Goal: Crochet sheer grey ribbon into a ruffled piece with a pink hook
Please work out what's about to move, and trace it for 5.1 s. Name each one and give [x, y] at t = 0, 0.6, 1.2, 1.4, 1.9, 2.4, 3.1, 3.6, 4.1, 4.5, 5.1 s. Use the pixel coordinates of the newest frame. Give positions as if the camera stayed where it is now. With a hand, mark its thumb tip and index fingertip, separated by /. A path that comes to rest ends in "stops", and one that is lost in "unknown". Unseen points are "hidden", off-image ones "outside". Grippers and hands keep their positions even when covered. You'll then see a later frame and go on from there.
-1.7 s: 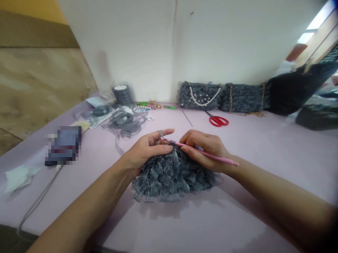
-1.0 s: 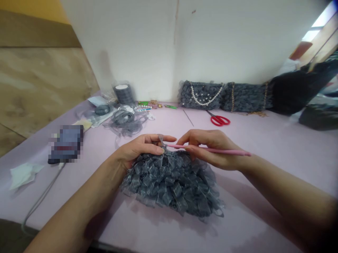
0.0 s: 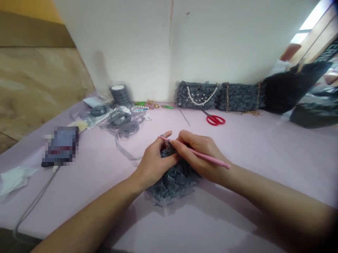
pink crochet hook: [195, 153] [199, 142] [195, 140] [194, 139] [192, 142] [187, 142] [194, 142] [193, 144] [196, 142] [207, 137] [204, 141]
grey ruffled crochet piece: [173, 177] [174, 176] [173, 175] [173, 175] [173, 174] [171, 171] [169, 168] [165, 169] [167, 165] [172, 163] [173, 169]
loose sheer grey ribbon: [123, 123] [129, 122] [131, 122] [130, 122] [132, 122] [130, 119] [128, 119] [124, 120] [121, 119] [124, 122] [118, 119]
left hand: [183, 155]/[178, 136] [174, 140]/[175, 129] [176, 155]/[175, 131] [176, 154]/[175, 131] [174, 153]/[174, 132] [170, 148]/[170, 133] [163, 137]/[169, 133] [166, 148]/[161, 122] [152, 133]/[148, 114] [122, 126]/[124, 122] [164, 142]/[174, 126]
right hand: [173, 142]/[185, 153] [180, 134]/[189, 148] [180, 132]/[183, 146] [180, 131]/[184, 146] [176, 139]/[184, 148] [177, 153]/[185, 149] [178, 136]/[185, 150] [178, 137]/[182, 150] [180, 137]/[180, 148] [187, 132]/[186, 144] [184, 136]/[191, 149]

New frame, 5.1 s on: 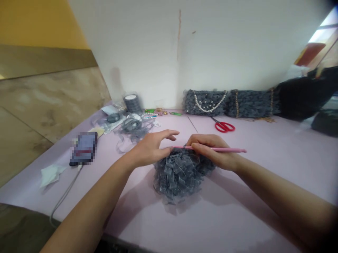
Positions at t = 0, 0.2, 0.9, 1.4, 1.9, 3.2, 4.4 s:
pink crochet hook: [209, 149] [210, 149] [209, 149] [206, 151] [209, 152] [203, 152] [203, 151]
left hand: [172, 148]/[182, 134] [174, 152]/[189, 138] [169, 147]/[176, 132] [166, 145]/[172, 128] [181, 142]/[186, 144] [171, 138]/[177, 138] [174, 143]/[177, 144]

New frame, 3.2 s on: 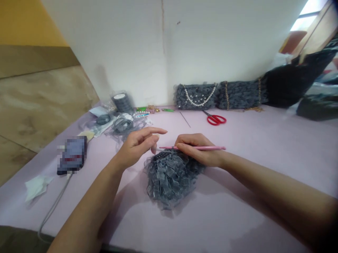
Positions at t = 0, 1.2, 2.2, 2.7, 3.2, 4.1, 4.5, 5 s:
pink crochet hook: [192, 148] [193, 147] [190, 151] [193, 148] [193, 148] [195, 153] [181, 159] [192, 153]
grey ruffled crochet piece: [172, 176] [171, 171] [169, 173] [168, 171] [169, 172] [170, 168] [174, 167] [166, 170]
left hand: [158, 138]/[165, 136] [163, 142]/[168, 142] [172, 152]/[170, 133] [165, 145]/[170, 137] [165, 150]/[169, 136] [163, 150]/[163, 131] [170, 147]/[166, 135] [164, 151]/[168, 139]
right hand: [176, 145]/[185, 154] [176, 141]/[182, 151] [176, 145]/[177, 152] [175, 142]/[181, 153] [176, 143]/[181, 155] [177, 148]/[177, 158] [170, 150]/[174, 155] [176, 150]/[173, 154]

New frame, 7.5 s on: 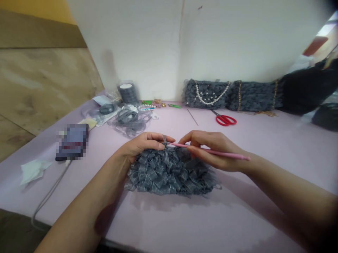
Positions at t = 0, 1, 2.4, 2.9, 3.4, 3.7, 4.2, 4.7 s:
pink crochet hook: [209, 152] [207, 140] [215, 140] [218, 145] [196, 160] [201, 152] [214, 147] [205, 145]
grey ruffled crochet piece: [172, 172] [179, 167] [180, 168] [180, 165] [183, 165] [177, 169] [175, 168] [181, 173]
left hand: [166, 149]/[173, 141] [172, 134]/[180, 133] [176, 147]/[177, 128] [174, 144]/[174, 124] [179, 142]/[173, 125] [180, 143]/[180, 133] [170, 145]/[176, 132] [180, 147]/[185, 137]
right hand: [189, 149]/[183, 150] [186, 133]/[196, 148] [194, 137]/[192, 149] [195, 139]/[192, 151] [182, 145]/[187, 152] [186, 146]/[190, 152] [190, 142]/[184, 149] [185, 136]/[197, 149]

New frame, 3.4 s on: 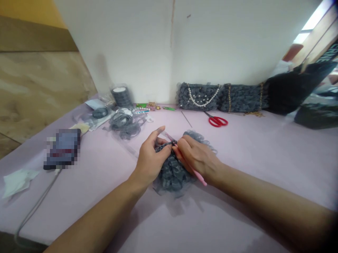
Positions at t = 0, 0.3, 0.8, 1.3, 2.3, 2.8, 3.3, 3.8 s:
pink crochet hook: [189, 163] [194, 155] [205, 150] [197, 148] [193, 157] [198, 158] [194, 153] [200, 142]
grey ruffled crochet piece: [176, 168] [171, 173] [169, 172] [175, 177] [172, 176] [168, 178] [176, 184] [176, 172]
left hand: [173, 146]/[166, 128] [173, 147]/[173, 136] [163, 148]/[169, 135] [173, 150]/[178, 140] [172, 148]/[172, 131] [162, 150]/[168, 139] [173, 155]/[177, 148] [166, 136]/[171, 134]
right hand: [175, 148]/[180, 155] [179, 150]/[184, 155] [183, 146]/[177, 153] [178, 140]/[190, 152] [179, 153]/[183, 157] [181, 156]/[183, 159] [179, 146]/[182, 156] [179, 135]/[186, 149]

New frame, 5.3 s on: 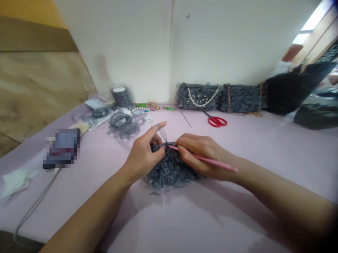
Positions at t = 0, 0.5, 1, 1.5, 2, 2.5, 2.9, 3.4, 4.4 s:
pink crochet hook: [202, 159] [190, 158] [206, 148] [198, 146] [188, 156] [194, 158] [196, 158] [199, 151] [200, 141]
grey ruffled crochet piece: [172, 169] [175, 169] [170, 170] [177, 174] [173, 175] [171, 176] [167, 174] [167, 178] [177, 168]
left hand: [164, 148]/[166, 124] [173, 145]/[171, 133] [161, 146]/[167, 132] [166, 136]/[167, 129] [176, 145]/[171, 131] [172, 147]/[171, 130] [164, 146]/[167, 133] [161, 150]/[168, 140] [163, 136]/[164, 122]
right hand: [180, 149]/[185, 158] [176, 148]/[180, 154] [184, 144]/[179, 153] [177, 138]/[190, 149] [176, 148]/[182, 154] [178, 152]/[181, 156] [178, 153]/[179, 155] [179, 150]/[175, 155] [180, 134]/[190, 148]

